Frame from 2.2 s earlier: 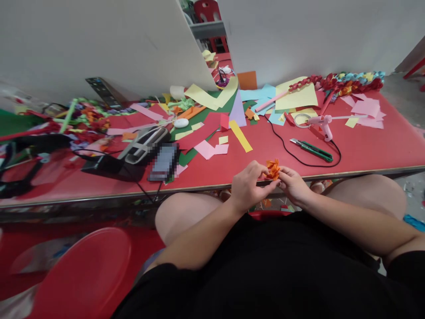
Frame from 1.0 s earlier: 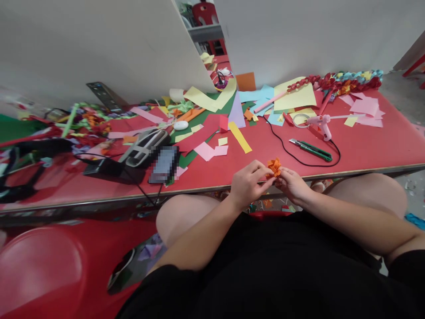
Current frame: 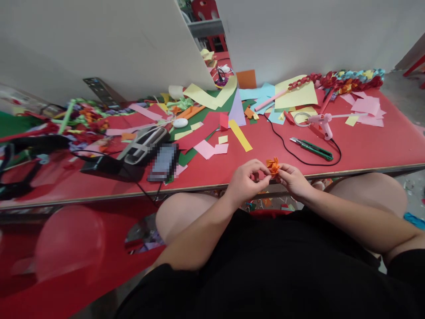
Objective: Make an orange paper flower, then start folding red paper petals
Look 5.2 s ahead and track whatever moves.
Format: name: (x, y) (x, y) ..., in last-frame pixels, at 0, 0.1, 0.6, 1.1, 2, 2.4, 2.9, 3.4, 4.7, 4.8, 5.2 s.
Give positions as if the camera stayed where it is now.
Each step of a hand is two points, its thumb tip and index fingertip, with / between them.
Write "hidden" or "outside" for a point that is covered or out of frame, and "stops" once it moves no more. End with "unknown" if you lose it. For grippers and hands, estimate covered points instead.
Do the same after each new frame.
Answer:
orange paper flower: (273, 167) (273, 168) (272, 169) (270, 171) (284, 167) (284, 165) (280, 174) stops
left hand: (269, 177)/(269, 176) (268, 177)/(270, 176) (266, 177)/(269, 176) (263, 180)/(266, 180) (254, 164)/(253, 166) (272, 178)/(273, 171) (269, 180)/(272, 181) (271, 181)/(272, 180) (275, 181)/(278, 175) (275, 180)/(279, 174) (272, 179)/(276, 178)
right hand: (272, 171)/(273, 172) (272, 171)/(273, 172) (271, 172)/(272, 174) (270, 174)/(271, 176) (282, 167)/(279, 167) (285, 165)/(278, 167) (276, 171)/(269, 174) (277, 175)/(272, 176) (276, 170)/(267, 172) stops

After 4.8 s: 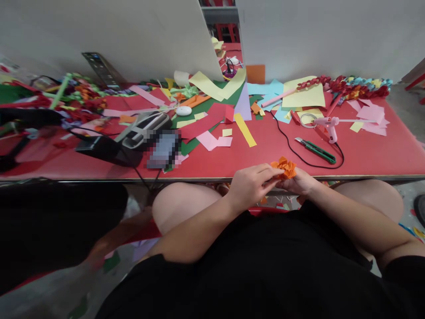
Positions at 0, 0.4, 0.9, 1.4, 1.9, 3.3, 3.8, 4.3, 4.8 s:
orange paper flower: (285, 168) (284, 170) (279, 176) (280, 176) (278, 178) (291, 154) (295, 151) stops
left hand: (279, 178)/(283, 172) (276, 177)/(280, 176) (273, 182)/(275, 183) (273, 185)/(274, 184) (273, 183)/(273, 180) (263, 172)/(261, 174) (265, 172)/(263, 173) (302, 213)/(300, 215) (275, 198)/(273, 194)
right hand: (280, 168)/(270, 169) (280, 170)/(272, 170) (274, 176)/(273, 180) (274, 176)/(271, 178) (272, 179)/(270, 178) (291, 155)/(291, 157) (295, 153)/(294, 153) stops

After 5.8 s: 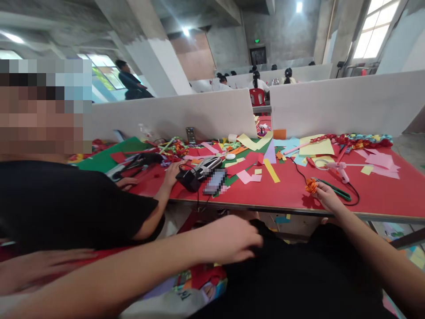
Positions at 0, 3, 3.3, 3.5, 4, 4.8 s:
right hand: (313, 187)/(311, 186) (314, 159)/(310, 156) (315, 187)/(312, 189) (318, 184)/(317, 187) (311, 185)/(312, 188) (309, 184)/(310, 186)

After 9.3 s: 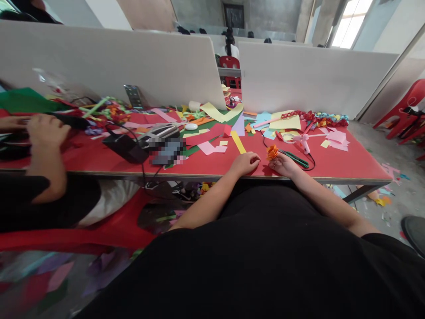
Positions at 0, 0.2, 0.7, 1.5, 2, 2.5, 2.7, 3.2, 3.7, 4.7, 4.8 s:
left hand: (258, 162)/(259, 162) (258, 162)/(259, 162) (257, 162)/(258, 162) (257, 164)/(258, 165) (258, 168)/(258, 167) (269, 161)/(266, 148) (268, 165)/(260, 147) (265, 163)/(263, 157) stops

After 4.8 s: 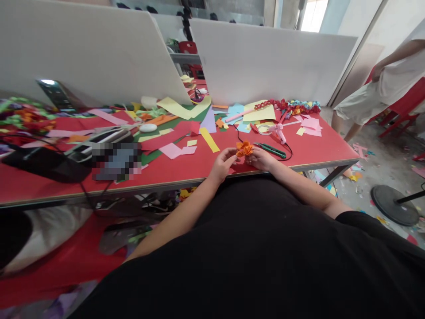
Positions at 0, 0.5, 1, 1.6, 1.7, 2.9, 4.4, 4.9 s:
orange paper flower: (244, 150) (243, 151) (245, 150) (243, 148) (243, 150) (242, 152) (238, 153) (231, 160)

